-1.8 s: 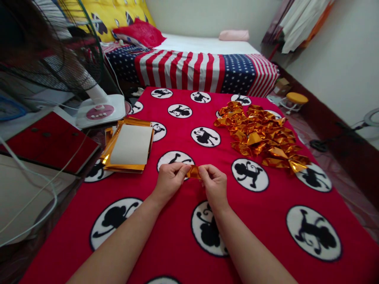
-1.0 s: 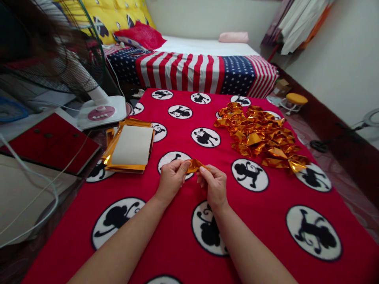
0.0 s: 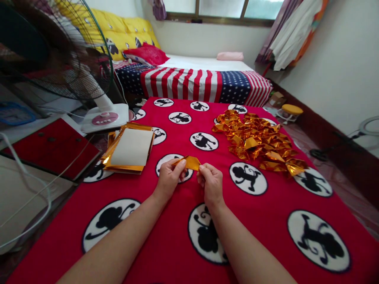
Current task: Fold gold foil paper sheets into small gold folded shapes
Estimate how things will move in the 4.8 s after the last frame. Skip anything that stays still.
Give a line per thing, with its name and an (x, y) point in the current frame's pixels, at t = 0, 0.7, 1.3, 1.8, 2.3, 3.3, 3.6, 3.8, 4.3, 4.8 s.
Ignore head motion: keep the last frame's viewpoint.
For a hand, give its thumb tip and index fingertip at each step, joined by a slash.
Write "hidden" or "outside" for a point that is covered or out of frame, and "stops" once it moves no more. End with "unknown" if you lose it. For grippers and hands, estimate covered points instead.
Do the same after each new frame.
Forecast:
folded gold foil paper piece: (191, 163) (191, 172) (191, 171) (202, 165) (193, 162) (194, 165) (194, 163) (194, 161) (193, 162) (192, 166)
left hand: (187, 161)/(185, 172) (189, 165)/(189, 174) (188, 164)/(189, 169) (174, 155)/(173, 156) (186, 166)/(186, 158) (185, 168)/(186, 170) (187, 169)/(186, 167) stops
right hand: (200, 165)/(201, 177) (196, 167)/(196, 178) (197, 165)/(196, 167) (212, 161)/(214, 163) (202, 166)/(204, 162) (204, 171)/(204, 160) (201, 170)/(202, 159) (200, 168)/(202, 162) (201, 168)/(201, 166) (197, 170)/(200, 165)

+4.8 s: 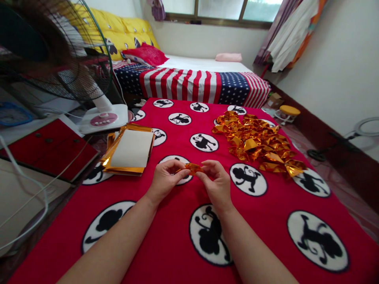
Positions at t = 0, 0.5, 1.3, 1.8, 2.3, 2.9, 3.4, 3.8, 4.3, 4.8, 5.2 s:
left hand: (191, 171)/(186, 170) (191, 173)/(193, 166) (184, 170)/(189, 163) (185, 170)/(191, 166) (183, 168)/(189, 166) (183, 169)/(182, 174) (184, 170)/(182, 175) (184, 170)/(183, 176) (184, 165)/(183, 174) stops
right hand: (198, 172)/(201, 166) (204, 170)/(200, 168) (197, 173)/(196, 168) (198, 172)/(196, 168) (203, 172)/(198, 168) (204, 170)/(198, 169) (204, 171)/(198, 170) (204, 171)/(198, 172) (201, 172)/(197, 175) stops

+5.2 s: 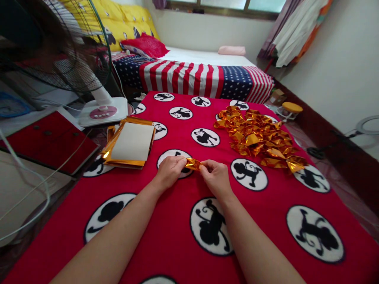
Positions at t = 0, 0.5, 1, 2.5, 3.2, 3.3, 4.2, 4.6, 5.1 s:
right hand: (202, 167)/(197, 169) (204, 164)/(200, 167) (204, 163)/(199, 166) (205, 159)/(205, 167) (206, 159)/(205, 164) (206, 160)/(204, 164) (202, 162)/(201, 165) (201, 164)/(201, 166) (203, 161)/(202, 164)

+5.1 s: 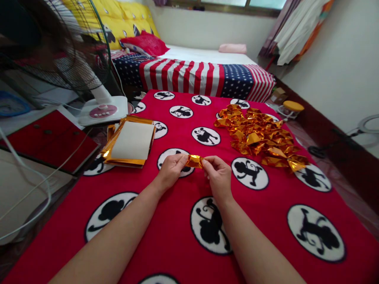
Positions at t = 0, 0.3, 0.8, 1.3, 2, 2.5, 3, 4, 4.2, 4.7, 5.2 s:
left hand: (189, 156)/(188, 167) (187, 153)/(186, 166) (194, 159)/(195, 161) (191, 162)/(197, 161) (189, 156)/(186, 167) (187, 157)/(187, 167) (189, 155)/(186, 165) (188, 173)/(185, 179) (188, 173)/(184, 179) (187, 161)/(187, 167) (187, 160)/(189, 167)
right hand: (204, 160)/(203, 163) (205, 158)/(205, 161) (197, 163)/(198, 172) (199, 161)/(201, 163) (205, 158)/(207, 162) (204, 160)/(204, 171) (205, 161)/(205, 171) (205, 162)/(206, 172) (205, 162)/(206, 172) (205, 164)/(205, 172) (205, 163)/(203, 167)

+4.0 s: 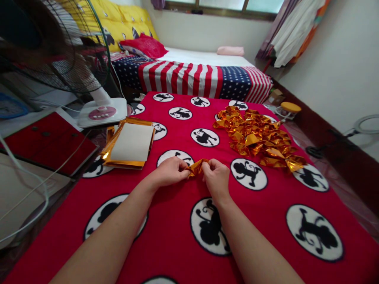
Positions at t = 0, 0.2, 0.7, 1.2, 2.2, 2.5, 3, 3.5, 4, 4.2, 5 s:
folded gold foil paper piece: (197, 167) (196, 167) (195, 163) (196, 162) (193, 163) (194, 163) (194, 164) (194, 164) (195, 165) (195, 164) (191, 160)
left hand: (187, 174)/(184, 180) (188, 174)/(184, 180) (187, 162)/(186, 169) (187, 161)/(188, 168) (185, 158)/(184, 163) (186, 159)/(183, 165) (185, 159)/(183, 165) (185, 159)/(183, 166) (187, 160)/(186, 168) (186, 159)/(185, 168) (183, 151)/(181, 163)

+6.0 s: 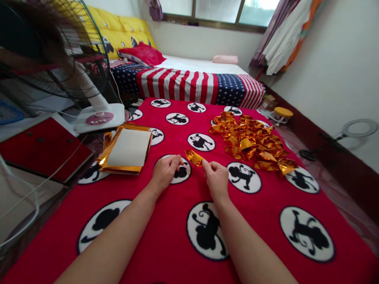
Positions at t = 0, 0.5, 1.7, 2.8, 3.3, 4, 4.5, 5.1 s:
folded gold foil paper piece: (194, 158) (208, 157) (219, 132) stops
left hand: (179, 156)/(182, 166) (179, 156)/(180, 167) (179, 155)/(180, 166) (181, 157)/(180, 167) (181, 157)/(181, 167) (179, 159)/(179, 166) (146, 172)/(149, 151) (145, 167)/(145, 149)
right hand: (204, 161)/(205, 174) (218, 160)/(218, 171) (229, 134)/(229, 134) (218, 147)/(215, 141) (236, 161)/(234, 163) (187, 175)/(186, 170) stops

